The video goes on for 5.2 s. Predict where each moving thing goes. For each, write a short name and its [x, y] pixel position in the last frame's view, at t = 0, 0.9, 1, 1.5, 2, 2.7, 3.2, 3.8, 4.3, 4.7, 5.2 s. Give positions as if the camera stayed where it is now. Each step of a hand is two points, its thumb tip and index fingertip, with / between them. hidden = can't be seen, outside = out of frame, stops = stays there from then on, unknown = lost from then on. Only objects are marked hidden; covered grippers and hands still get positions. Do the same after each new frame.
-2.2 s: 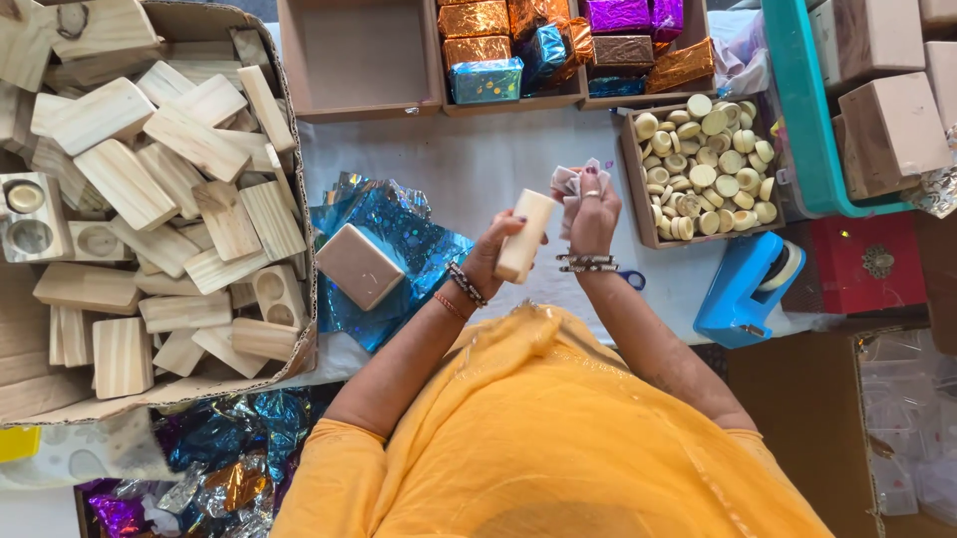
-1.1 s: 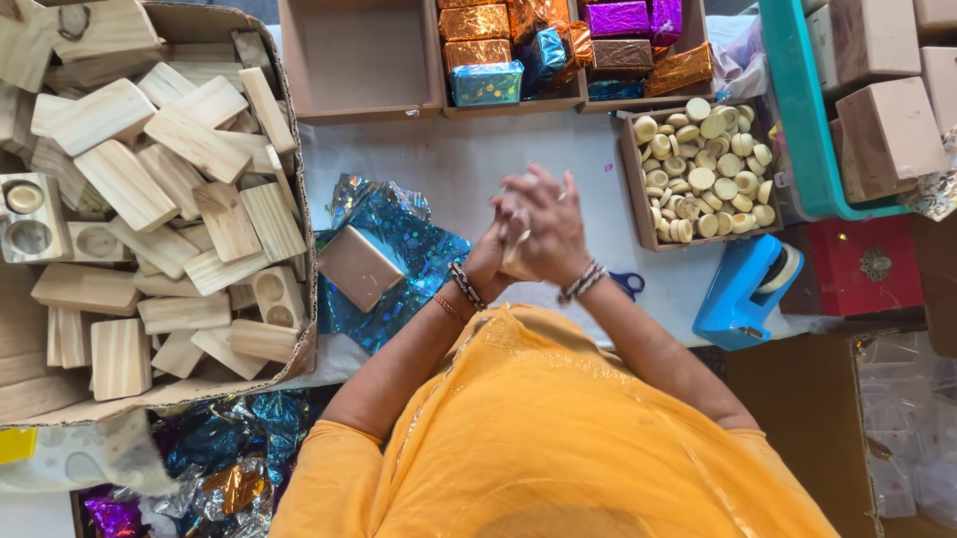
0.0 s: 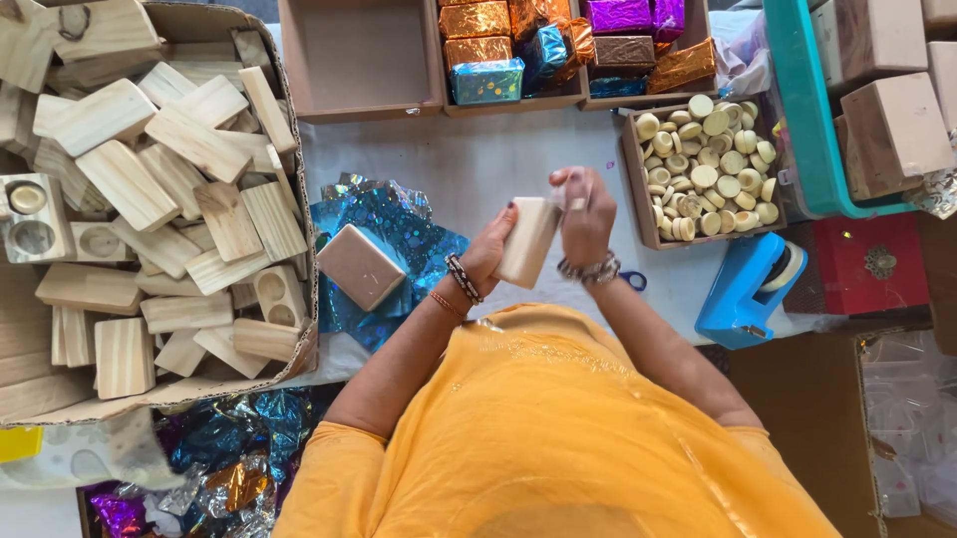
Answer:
wooden two-well box with swivel lid: [528, 242] [525, 227] [527, 225] [538, 247] [530, 247] [524, 249] [511, 243] [525, 210] [526, 235] [525, 249] [521, 219]
small white wiping cloth: [568, 197] [549, 201] [548, 207] [550, 182] [537, 195] [529, 201] [516, 210] [515, 225] [573, 197] [534, 205] [528, 213]
left hand: [513, 206]/[537, 208] [505, 201]/[523, 192] [515, 204]/[529, 191] [522, 215]/[542, 214] [526, 217]/[547, 211] [518, 212]/[534, 207] [502, 207]/[520, 201] [505, 198]/[530, 204] [507, 208]/[541, 216] [516, 215]/[540, 214] [523, 208]/[527, 203]
right hand: [564, 180]/[550, 187] [535, 202]/[544, 171] [535, 202]/[550, 169] [553, 168]/[537, 186] [536, 199]/[528, 181] [525, 192]/[514, 191] [505, 223]/[493, 216] [526, 231]/[515, 203] [563, 185]/[554, 188] [531, 192]/[521, 193] [529, 228]/[536, 190]

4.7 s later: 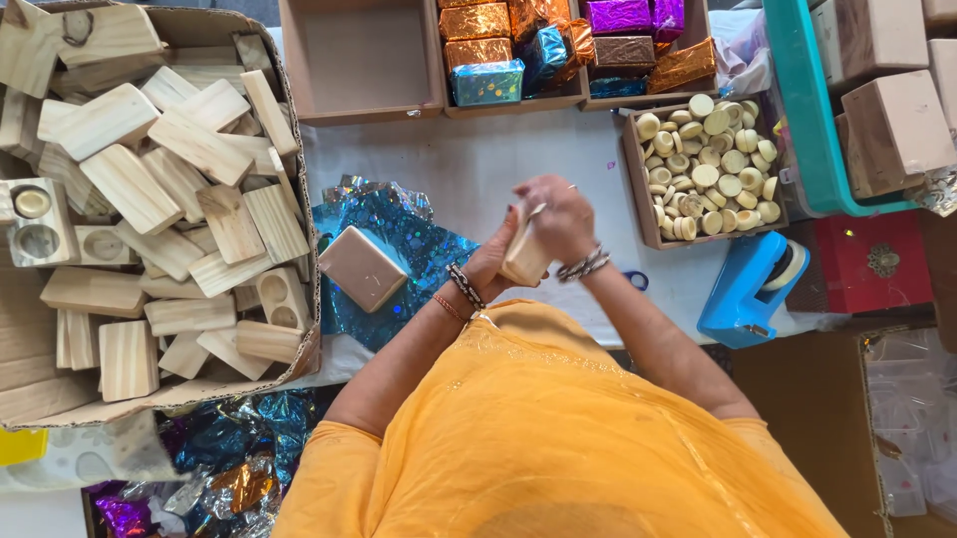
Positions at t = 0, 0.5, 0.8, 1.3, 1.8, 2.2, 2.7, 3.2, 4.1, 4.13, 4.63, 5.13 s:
wooden two-well box with swivel lid: [526, 248] [523, 217] [530, 243] [527, 213] [522, 228] [541, 246] [531, 213] [520, 203] [539, 244] [540, 244] [532, 215] [534, 244]
small white wiping cloth: [535, 203] [530, 211] [531, 195] [509, 221] [551, 214] [541, 198] [580, 190] [497, 225] [535, 189] [546, 186] [587, 195] [583, 187]
left hand: [518, 214]/[542, 212] [525, 207]/[529, 202] [528, 208]/[536, 206] [508, 202]/[534, 198] [510, 197]/[527, 188] [531, 214]/[540, 202] [526, 218]/[497, 199] [501, 193]/[522, 181] [532, 212]/[540, 199] [534, 213]/[542, 202] [522, 213]/[498, 199] [499, 206]/[539, 196]
right hand: [533, 191]/[523, 192] [530, 226]/[538, 189] [536, 199]/[521, 191] [504, 233]/[495, 220] [560, 211]/[546, 206] [560, 178]/[539, 192] [567, 185]/[559, 179] [524, 239]/[516, 207] [555, 185]/[539, 186] [563, 182]/[543, 189] [563, 188]/[558, 182] [568, 177]/[556, 173]

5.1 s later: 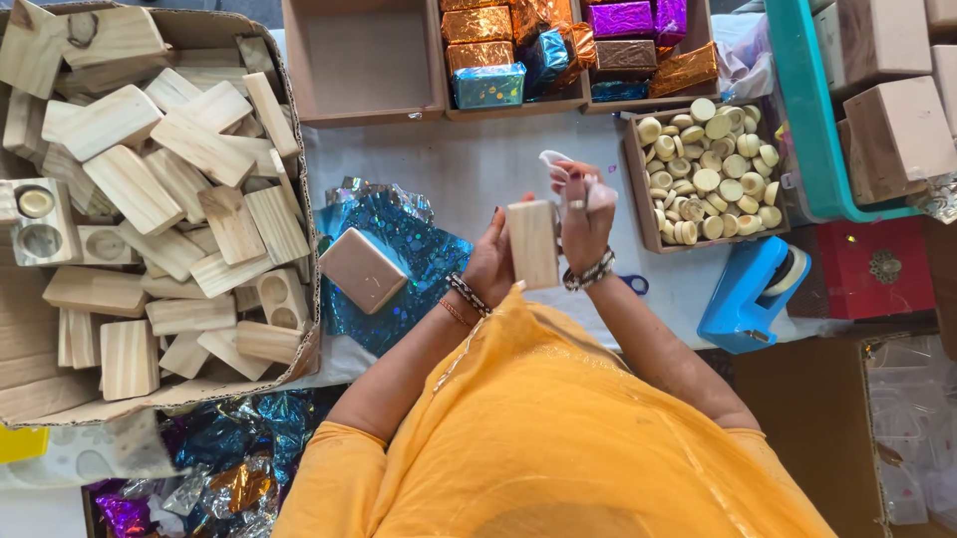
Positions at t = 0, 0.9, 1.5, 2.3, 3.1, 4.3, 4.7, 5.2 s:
wooden two-well box with swivel lid: [532, 244] [522, 217] [520, 231] [515, 239] [504, 223] [508, 248] [509, 240] [518, 230]
small white wiping cloth: [582, 187] [491, 240] [571, 214] [554, 222] [567, 225] [511, 224] [527, 226] [532, 237]
left hand: [498, 206]/[538, 196] [496, 204]/[535, 215] [513, 213]/[528, 204] [501, 208]/[527, 207] [468, 192]/[493, 179] [490, 198]/[514, 184] [506, 204]/[515, 184] [499, 193]/[522, 175]
right hand: [566, 177]/[554, 173] [493, 247]/[478, 224] [578, 204]/[554, 192] [558, 215]/[546, 197] [553, 209]/[542, 221] [518, 225]/[513, 213] [529, 224]/[522, 210] [537, 248]/[537, 233]

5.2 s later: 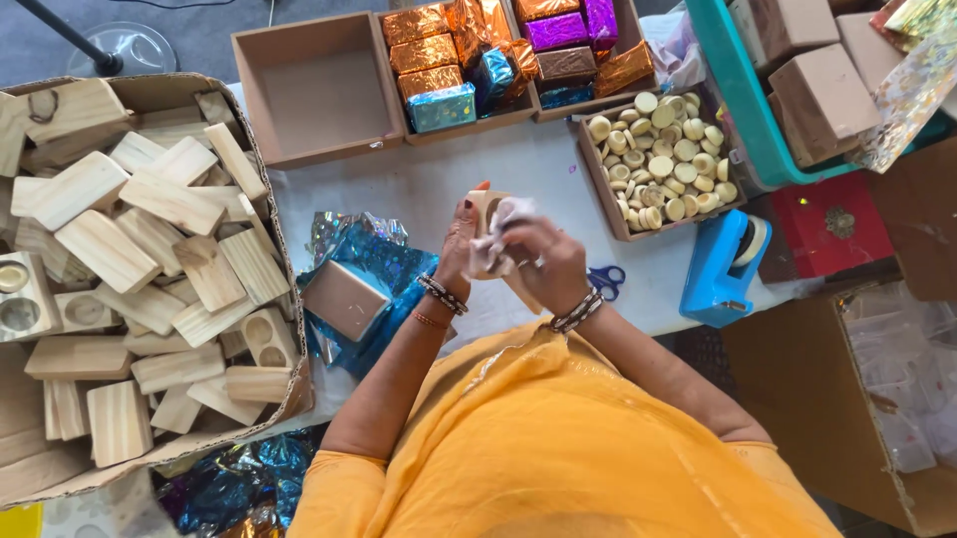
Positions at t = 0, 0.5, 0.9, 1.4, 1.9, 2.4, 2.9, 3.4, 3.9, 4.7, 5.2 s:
wooden two-well box with swivel lid: [490, 236] [498, 227] [516, 241] [538, 237] [542, 250] [485, 239] [454, 243] [475, 276] [482, 274] [459, 248] [475, 249]
small white wiping cloth: [502, 239] [511, 266] [532, 228] [564, 217] [561, 229] [578, 233] [610, 265] hidden hidden [625, 257] [625, 257]
left hand: [467, 203]/[487, 184] [487, 209]/[496, 180] [499, 209]/[515, 183] [525, 211]/[533, 184] [536, 221]/[533, 199] [450, 220]/[462, 201] [412, 237]/[424, 212] [448, 270]/[448, 266] [458, 263]/[455, 258] [444, 266]/[443, 265] [472, 275]/[472, 280]
right hand: [510, 249]/[507, 235] [512, 268]/[501, 254] [534, 237]/[526, 226] [566, 223]/[558, 209] [553, 240]/[551, 231] [591, 237]/[588, 226] [594, 257]/[598, 243] [531, 226]/[526, 214] [485, 247]/[471, 238] [550, 215]/[550, 202] [627, 185]/[634, 179]

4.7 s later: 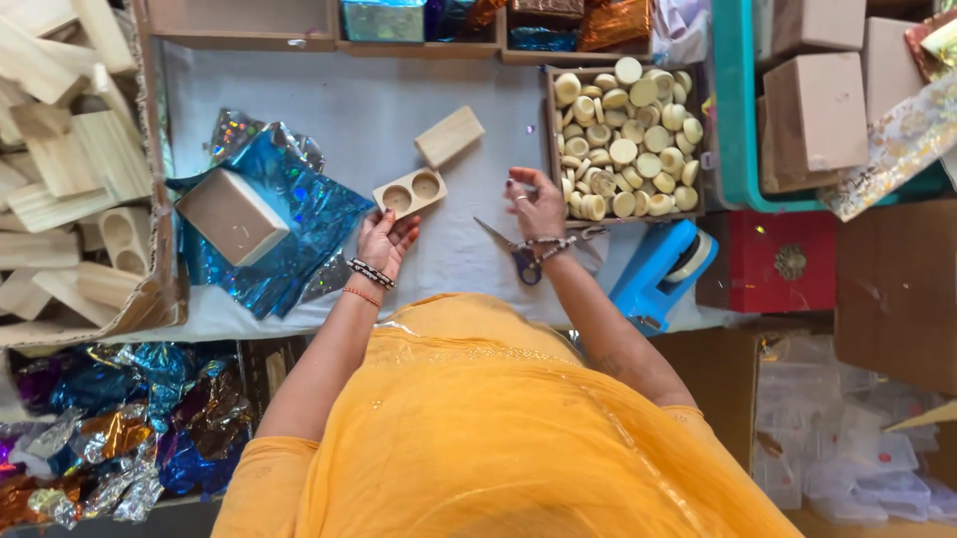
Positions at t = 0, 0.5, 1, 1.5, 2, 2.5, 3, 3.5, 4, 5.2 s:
wooden two-well box with swivel lid: [411, 193] [428, 199] stops
small round wooden cup: hidden hidden [434, 217] [455, 238] [452, 192] [440, 186] stops
left hand: [390, 210]/[391, 208] [420, 226]/[419, 231] stops
right hand: [514, 183]/[518, 168] [602, 171]/[611, 165] [471, 191]/[474, 189] [452, 247]/[452, 216] [447, 207]/[452, 181] [518, 204]/[519, 199] [604, 205]/[616, 189] [625, 193]/[640, 178] [604, 207]/[617, 187] [458, 178]/[460, 179]

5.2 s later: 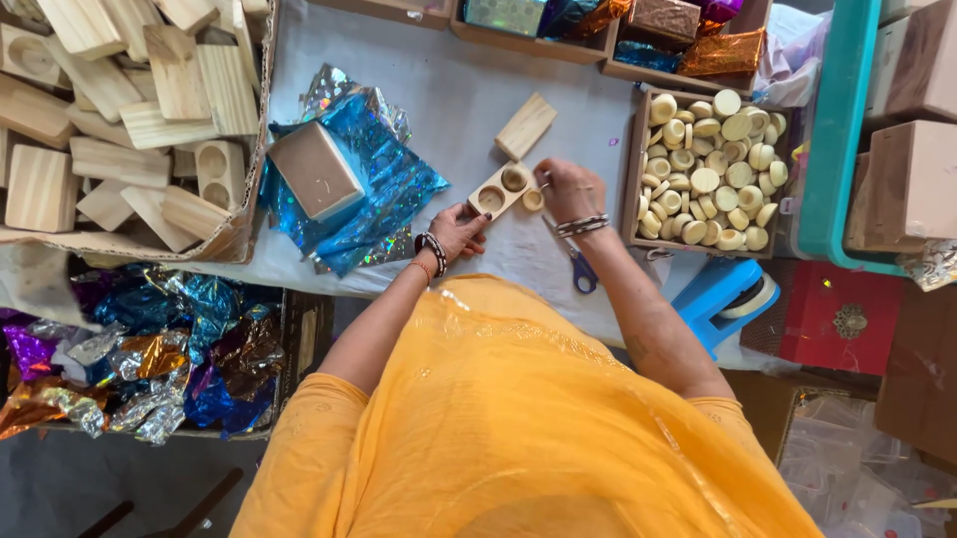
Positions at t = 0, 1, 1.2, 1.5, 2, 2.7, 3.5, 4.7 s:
small round wooden cup: [513, 179] [510, 178] [513, 180] [603, 166] hidden hidden hidden hidden
small round wooden cup: [532, 199] [532, 199] [532, 199] [532, 199] [532, 199] [532, 199] [496, 194] [489, 200]
small round wooden cup: hidden hidden hidden [556, 195] [551, 194] [510, 179] stops
right hand: [536, 173]/[537, 174] [515, 183]/[518, 186] [512, 177]/[519, 175] [606, 167]/[609, 168] [557, 202]/[555, 181] [529, 175]/[534, 162] [498, 209]/[505, 180] [523, 203]/[552, 163]

